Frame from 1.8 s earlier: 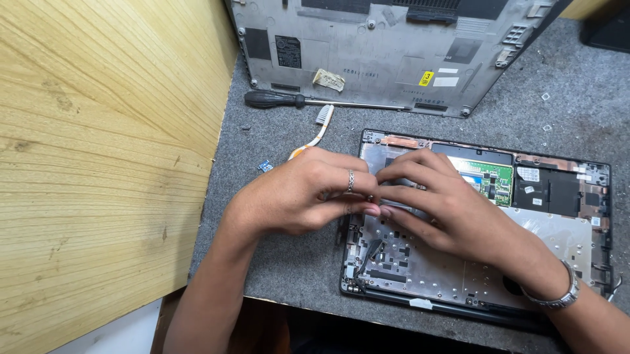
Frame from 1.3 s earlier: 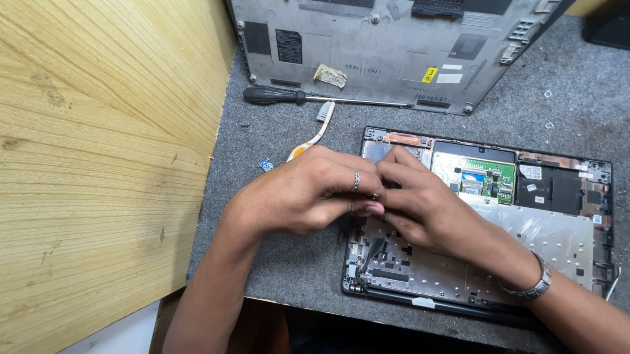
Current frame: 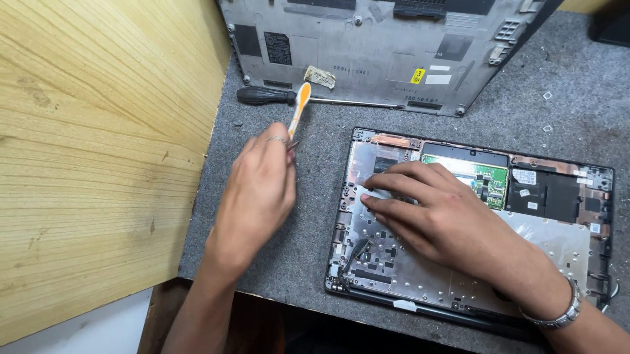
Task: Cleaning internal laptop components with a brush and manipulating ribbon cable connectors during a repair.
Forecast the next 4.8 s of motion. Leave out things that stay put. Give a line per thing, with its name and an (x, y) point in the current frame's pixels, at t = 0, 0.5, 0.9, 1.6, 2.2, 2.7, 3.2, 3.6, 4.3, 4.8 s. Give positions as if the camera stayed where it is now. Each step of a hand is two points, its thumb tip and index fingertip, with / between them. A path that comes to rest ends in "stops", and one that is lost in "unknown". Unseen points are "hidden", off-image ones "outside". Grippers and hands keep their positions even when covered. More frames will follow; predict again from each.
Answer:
white and orange toothbrush: (292, 130) (319, 219) (320, 227) (330, 199) (310, 166) (332, 181) stops
small red precision screwdriver: (293, 146) (318, 228) (315, 238) (328, 211) hidden hidden (326, 222) (329, 224) (338, 217) (366, 238)
left hand: (290, 156)/(287, 159) (301, 248)/(309, 220) (292, 263)/(305, 239) (301, 234)/(316, 204) (310, 189)/(303, 190) (308, 238)/(308, 245) (343, 221)/(337, 232) (352, 229)/(346, 228) (361, 226)/(352, 223) (369, 241)/(393, 215)
right hand: (376, 219)/(363, 200) (380, 221)/(367, 205) (383, 219)/(377, 208) (381, 219)/(374, 208) (380, 217)/(374, 208) (382, 217)/(374, 206) (382, 217)/(373, 206) (384, 217)/(374, 206) (379, 218)/(374, 203) (364, 249)/(361, 234)

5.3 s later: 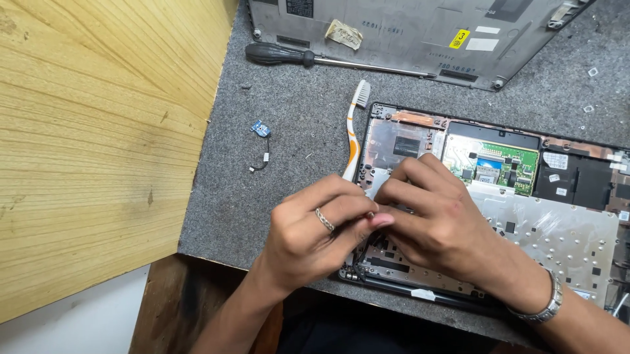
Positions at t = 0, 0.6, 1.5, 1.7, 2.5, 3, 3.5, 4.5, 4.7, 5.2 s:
white and orange toothbrush: (353, 148) (353, 148) (353, 148) (353, 148) (353, 148) (345, 147) (325, 226) (312, 271) (323, 199) (348, 222)
small red precision screwdriver: (371, 215) (337, 206) (337, 246) (345, 236) (378, 196) (396, 174) (394, 169) (385, 172) (389, 168) (395, 153)
left hand: (383, 219)/(376, 211) (337, 203)/(351, 201) (349, 244)/(343, 241) (371, 257)/(376, 256) (352, 271)/(367, 268) (344, 170)/(333, 149) (302, 242)/(308, 225) (286, 313)/(303, 260) (305, 240)/(318, 193) (358, 253)/(330, 235)
right hand: (369, 218)/(385, 215) (382, 208)/(372, 193) (383, 259)/(369, 251) (375, 243)/(366, 235) (356, 256)/(371, 258) (389, 191)/(395, 183) (388, 188)/(395, 180) (393, 186)/(392, 184) (395, 183)/(397, 183) (403, 185)/(388, 178)

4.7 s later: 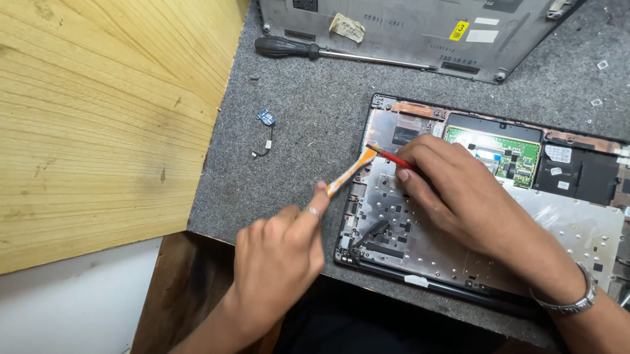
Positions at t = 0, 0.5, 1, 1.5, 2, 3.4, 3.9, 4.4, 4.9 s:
white and orange toothbrush: (331, 189) (353, 210) (305, 159) (294, 144) (294, 144) (294, 144) (299, 142) (333, 252) (310, 260)
small red precision screwdriver: (395, 159) (401, 144) (448, 181) (405, 235) (375, 239) hidden (474, 205) (445, 179) (441, 183)
left hand: (312, 227)/(326, 183) (362, 242)/(336, 223) (296, 177)/(299, 156) (408, 244)/(402, 210) (381, 247)/(377, 243) (364, 276)/(373, 281) (295, 169)/(285, 138) (304, 278)/(321, 250) (282, 285)/(300, 266)
right hand: (400, 174)/(403, 175) (407, 176)/(394, 169) (422, 205)/(420, 198) (403, 253)/(388, 242) (373, 253)/(382, 250) (370, 266)/(361, 263) (444, 216)/(434, 219) (431, 195)/(430, 198) (426, 200)/(427, 201)

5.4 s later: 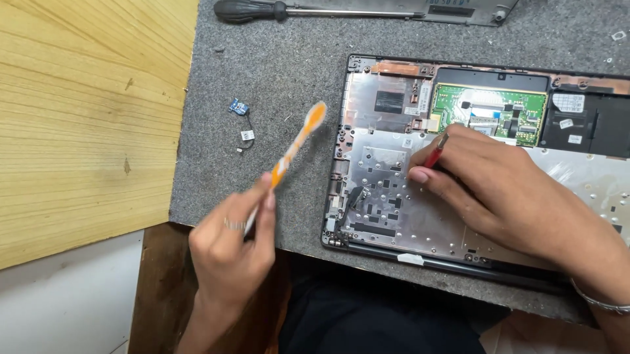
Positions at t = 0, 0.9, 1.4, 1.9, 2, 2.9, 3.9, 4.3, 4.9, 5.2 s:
white and orange toothbrush: (278, 173) (285, 141) (285, 141) (285, 141) (285, 141) (287, 137) (331, 264) (355, 286) (375, 294) (402, 304)
small red precision screwdriver: (433, 156) (413, 228) (413, 227) (434, 198) (438, 193) (468, 154) (456, 149) stops
left hand: (271, 197)/(267, 176) (421, 237)/(417, 225) (421, 235)/(416, 227) (433, 268)/(413, 260) (421, 262)/(413, 254) (287, 182)/(273, 150) (306, 278)/(324, 272) (342, 296)/(344, 303) (364, 305)/(352, 314) (396, 310)/(376, 325)
right hand: (418, 178)/(419, 177) (402, 242)/(418, 244) (405, 243)/(420, 241) (406, 273)/(426, 261) (402, 262)/(424, 256) (454, 181)/(474, 187) (449, 173)/(471, 178) (450, 173)/(480, 179) stops

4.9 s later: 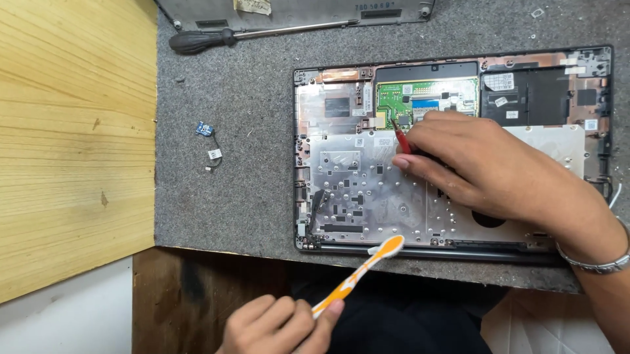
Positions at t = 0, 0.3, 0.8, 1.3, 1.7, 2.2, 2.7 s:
white and orange toothbrush: (343, 289) (366, 295) (241, 195) (253, 142) (266, 146) stops
small red precision screwdriver: (403, 142) (401, 141) (404, 141) (417, 211) (405, 213) (411, 229) hidden
left hand: (340, 302)/(328, 312) (368, 302)/(348, 319) (219, 227)/(240, 207) (264, 172)/(250, 144) (411, 223)/(406, 195) (420, 232)/(417, 220) (433, 277)/(411, 269)
right hand: (400, 164)/(428, 167) (399, 163)/(429, 169) (402, 164)/(424, 170) (408, 237)/(407, 236) (405, 238)/(397, 232) (403, 240)/(414, 242) (392, 261)/(410, 256)

